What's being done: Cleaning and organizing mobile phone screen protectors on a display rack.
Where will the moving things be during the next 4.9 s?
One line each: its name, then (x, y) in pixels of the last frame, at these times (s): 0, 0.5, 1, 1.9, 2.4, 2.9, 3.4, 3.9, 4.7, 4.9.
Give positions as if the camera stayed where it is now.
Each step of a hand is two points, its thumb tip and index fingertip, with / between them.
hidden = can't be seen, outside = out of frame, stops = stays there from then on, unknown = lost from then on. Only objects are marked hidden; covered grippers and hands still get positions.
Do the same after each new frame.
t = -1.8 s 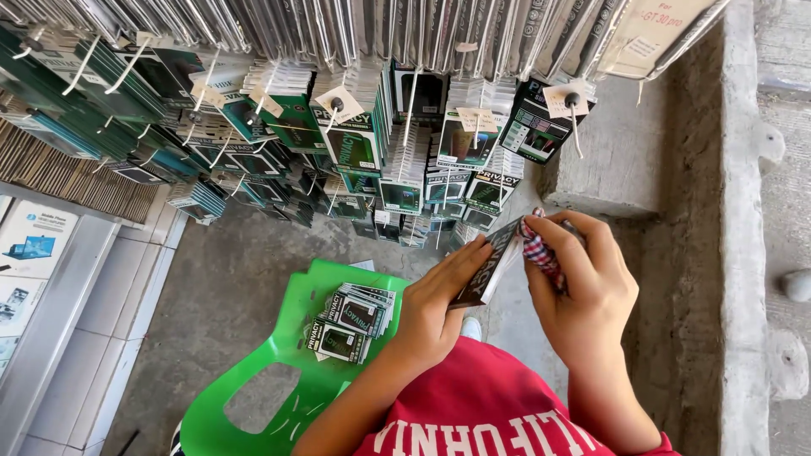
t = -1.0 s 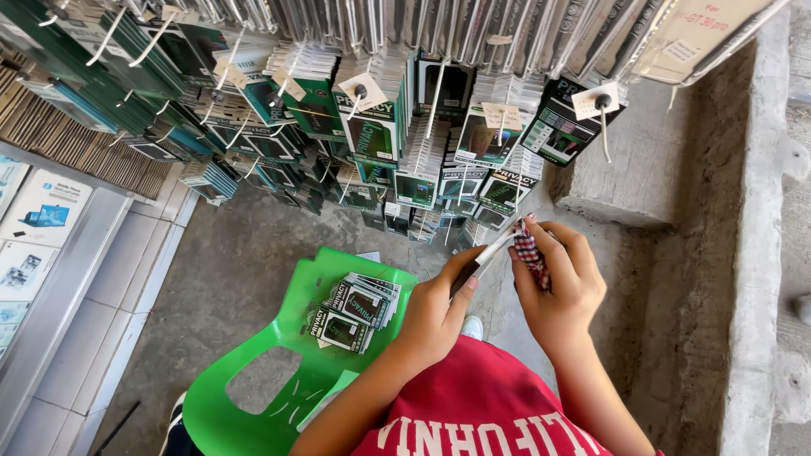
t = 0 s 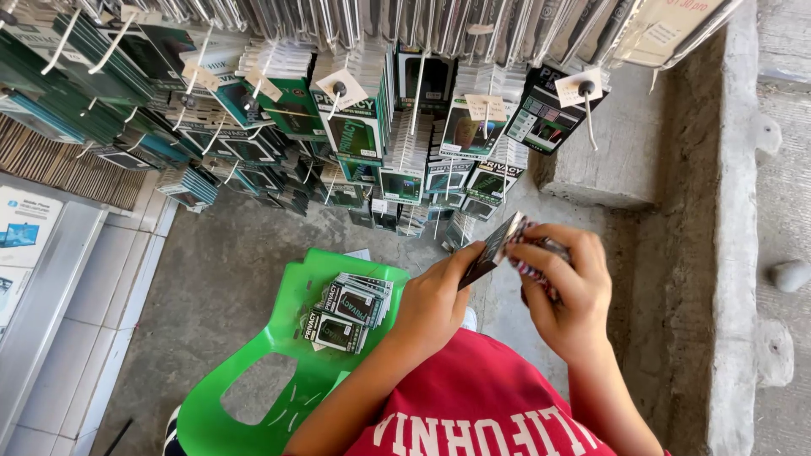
red and white checkered cloth: (532, 260) (464, 214) (451, 183) (417, 180) (478, 161) (474, 263) (471, 326) (383, 340) (372, 288) (389, 286)
privacy screen protector pack: (492, 251) (416, 224) (410, 196) (405, 144) (419, 121) hidden hidden hidden hidden hidden
privacy screen protector pack: (333, 332) (333, 332) (333, 332) (333, 332) (333, 332) (333, 332) (333, 332) (330, 345) (279, 298) (274, 272)
left hand: (465, 275)/(482, 245) (416, 206)/(376, 157) (410, 166)/(381, 129) (403, 146)/(411, 105) (402, 100)/(418, 61) (394, 99)/(393, 88) (384, 337)/(370, 337) (356, 354)/(349, 363) (300, 310)/(322, 270) (273, 286)/(304, 234)
right hand: (519, 254)/(510, 244) (444, 233)/(447, 169) (433, 200)/(442, 140) (429, 168)/(413, 142) (426, 106)/(413, 77) (425, 125)/(427, 95) (445, 324)/(427, 318) (366, 338)/(357, 327) (365, 263)/(359, 252) (396, 274)/(374, 220)

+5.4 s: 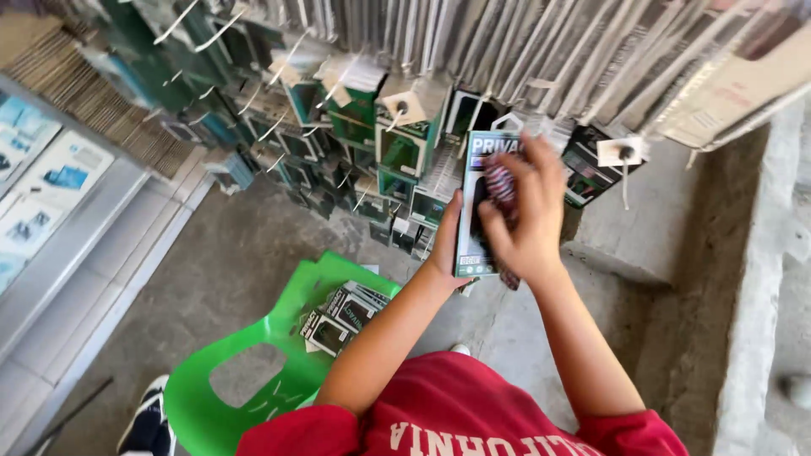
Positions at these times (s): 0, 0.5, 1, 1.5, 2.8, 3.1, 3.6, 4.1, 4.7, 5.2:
red and white checkered cloth: (501, 196) (561, 230) (551, 209) (575, 239) (691, 248) (623, 256) (708, 329) (636, 296) (669, 339) (759, 434)
privacy screen protector pack: (488, 205) (552, 226) (551, 208) (566, 236) (641, 293) (654, 263) (669, 304) (638, 292) (650, 317) (748, 356)
left hand: (456, 185)/(497, 184) (521, 205)/(555, 213) (511, 180)/(550, 183) (549, 203)/(582, 223) (617, 254)/(655, 278) (624, 237)/(662, 256) (649, 270)/(640, 272) (616, 236)/(640, 275) (647, 284)/(649, 284) (647, 354)/(691, 352)
right hand: (477, 201)/(494, 158) (564, 192)/(572, 155) (522, 203)/(541, 151) (556, 236)/(590, 196) (664, 249)/(733, 216) (623, 261)/(649, 229) (678, 317)/(734, 300) (635, 307)/(648, 271) (667, 306)/(699, 282) (739, 412)/(775, 400)

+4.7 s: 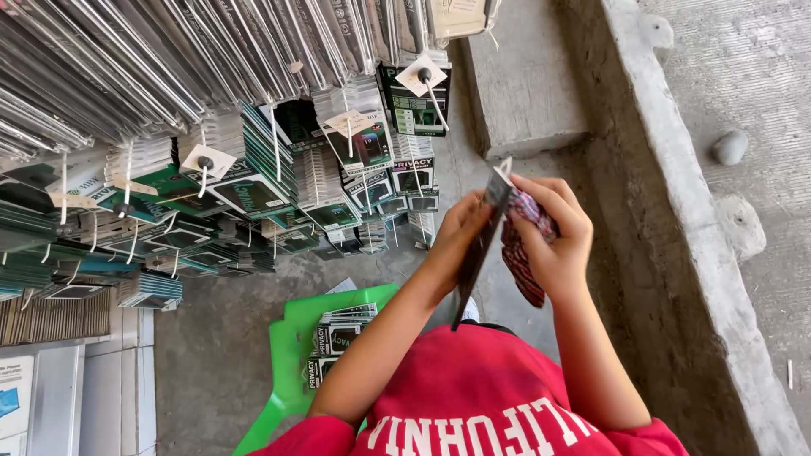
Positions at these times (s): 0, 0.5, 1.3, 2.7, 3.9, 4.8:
red and white checkered cloth: (526, 243) (617, 291) (589, 293) (361, 247) (332, 169) hidden
privacy screen protector pack: (482, 247) (515, 266) (463, 236) (317, 235) (302, 177) (299, 154)
left hand: (485, 206)/(497, 199) (495, 283)/(517, 263) (493, 255)/(508, 233) (358, 261)/(286, 210) (325, 186)/(273, 153) (285, 158)/(277, 115)
right hand: (510, 214)/(515, 180) (598, 279)/(611, 253) (565, 277)/(579, 245) (334, 229)/(328, 202) (326, 163)/(303, 134) (319, 146)/(284, 117)

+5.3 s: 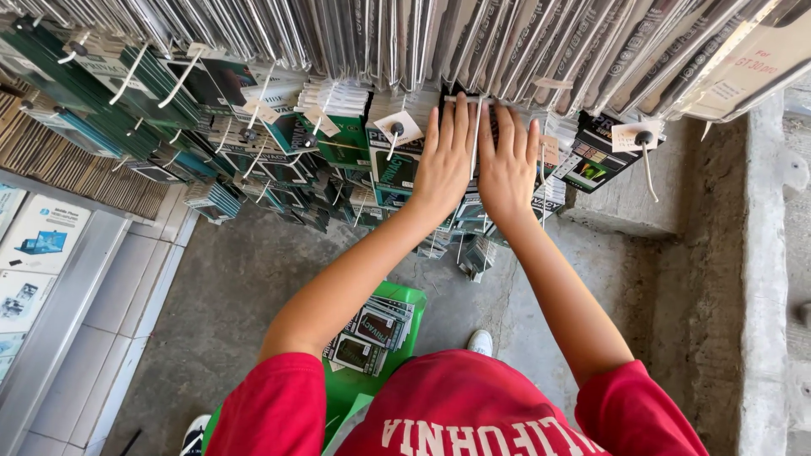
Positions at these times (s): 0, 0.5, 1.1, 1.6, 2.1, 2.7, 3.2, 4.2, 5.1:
red and white checkered cloth: hidden hidden hidden (471, 338) (407, 376) (388, 374) (481, 370) (705, 355) (634, 358)
privacy screen protector pack: (471, 142) (470, 141) (469, 150) hidden hidden hidden hidden (517, 130) (517, 130)
privacy screen protector pack: (354, 352) (354, 352) (354, 352) (354, 352) (362, 372) (339, 354) (434, 287) (591, 283) (571, 268)
left hand: (462, 142)/(473, 105) (463, 138)/(470, 97) (461, 141)/(461, 108) (364, 351)/(366, 351) (380, 382)/(373, 391) (348, 366)/(345, 358) (436, 327)/(441, 280) (560, 307)/(614, 239) (521, 272)/(590, 261)
right hand: (494, 142)/(482, 104) (482, 135)/(486, 97) (474, 143)/(476, 108) (445, 302)/(446, 301) (379, 371)/(367, 354) (359, 350)/(357, 339) (484, 353)/(445, 273) (745, 339)/(799, 300) (618, 337)/(591, 300)

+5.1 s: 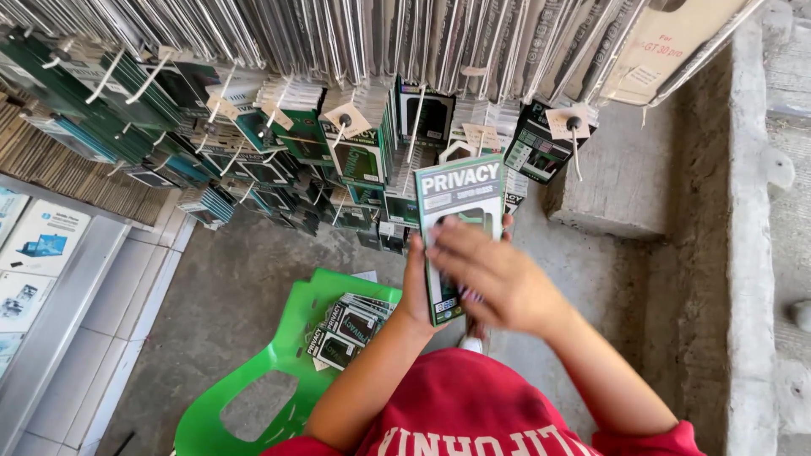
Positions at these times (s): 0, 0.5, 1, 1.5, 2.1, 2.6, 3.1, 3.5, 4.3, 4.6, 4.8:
red and white checkered cloth: (471, 298) (443, 316) (450, 296) (475, 315) (432, 373) (447, 327) (423, 338) (407, 339) (449, 262) (429, 293) (431, 267)
privacy screen protector pack: (461, 234) (458, 241) (473, 237) (411, 232) (411, 255) (400, 288) (428, 293) (423, 283) (438, 291) (422, 245) (410, 227)
left hand: (415, 238)/(482, 229) (414, 244)/(487, 214) (423, 249)/(457, 239) (359, 234)/(447, 194) (393, 247)/(425, 214) (384, 294)/(401, 260) (381, 287)/(435, 270) (383, 288)/(431, 266) (414, 287)/(444, 268) (403, 254)/(402, 211) (411, 233)/(385, 194)
right hand: (462, 282)/(435, 248) (430, 322)/(423, 281) (445, 265)/(442, 226) (479, 316)/(464, 297) (430, 349)/(413, 331) (448, 325)/(430, 296) (418, 309)/(396, 291) (387, 319)/(384, 287) (436, 239)/(438, 206) (399, 297)/(423, 239) (416, 254)/(439, 204)

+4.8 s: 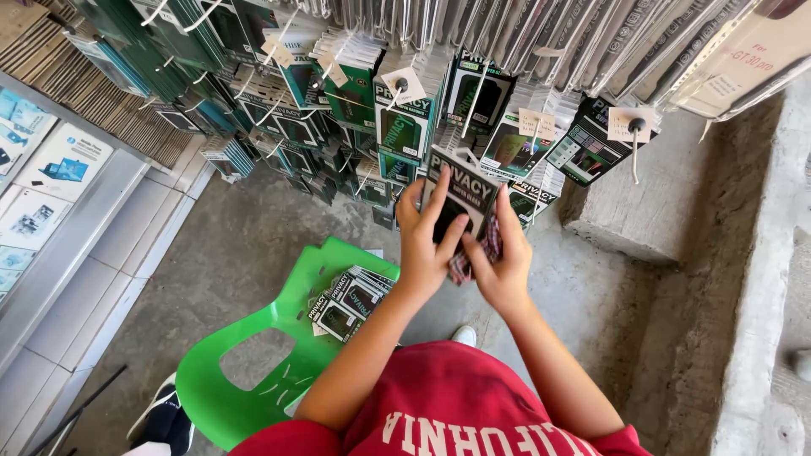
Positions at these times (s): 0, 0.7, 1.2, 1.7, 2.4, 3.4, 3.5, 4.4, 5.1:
red and white checkered cloth: (479, 253) (490, 182) (495, 184) hidden hidden (442, 323) (434, 324) (354, 335) (409, 286)
privacy screen protector pack: (456, 209) (465, 160) (463, 135) (479, 108) (478, 105) hidden hidden hidden hidden
privacy screen protector pack: (336, 319) (336, 319) (336, 319) (336, 319) (336, 319) (336, 319) (336, 319) (347, 349) (432, 257)
left hand: (465, 215)/(448, 170) (469, 174)/(457, 121) (457, 149)/(467, 108) (459, 119)/(474, 69) (465, 102)/(481, 62) (359, 349)/(349, 350) (361, 350)/(352, 353) (336, 358)/(337, 352) (401, 258)/(436, 243)
right hand: (463, 238)/(502, 190) (478, 175)/(500, 119) (488, 182)/(507, 137) (493, 137)/(492, 89) (498, 117)/(496, 74) (435, 316)/(426, 312) (405, 316)/(396, 309) (345, 334)/(345, 314) (400, 307)/(408, 236)

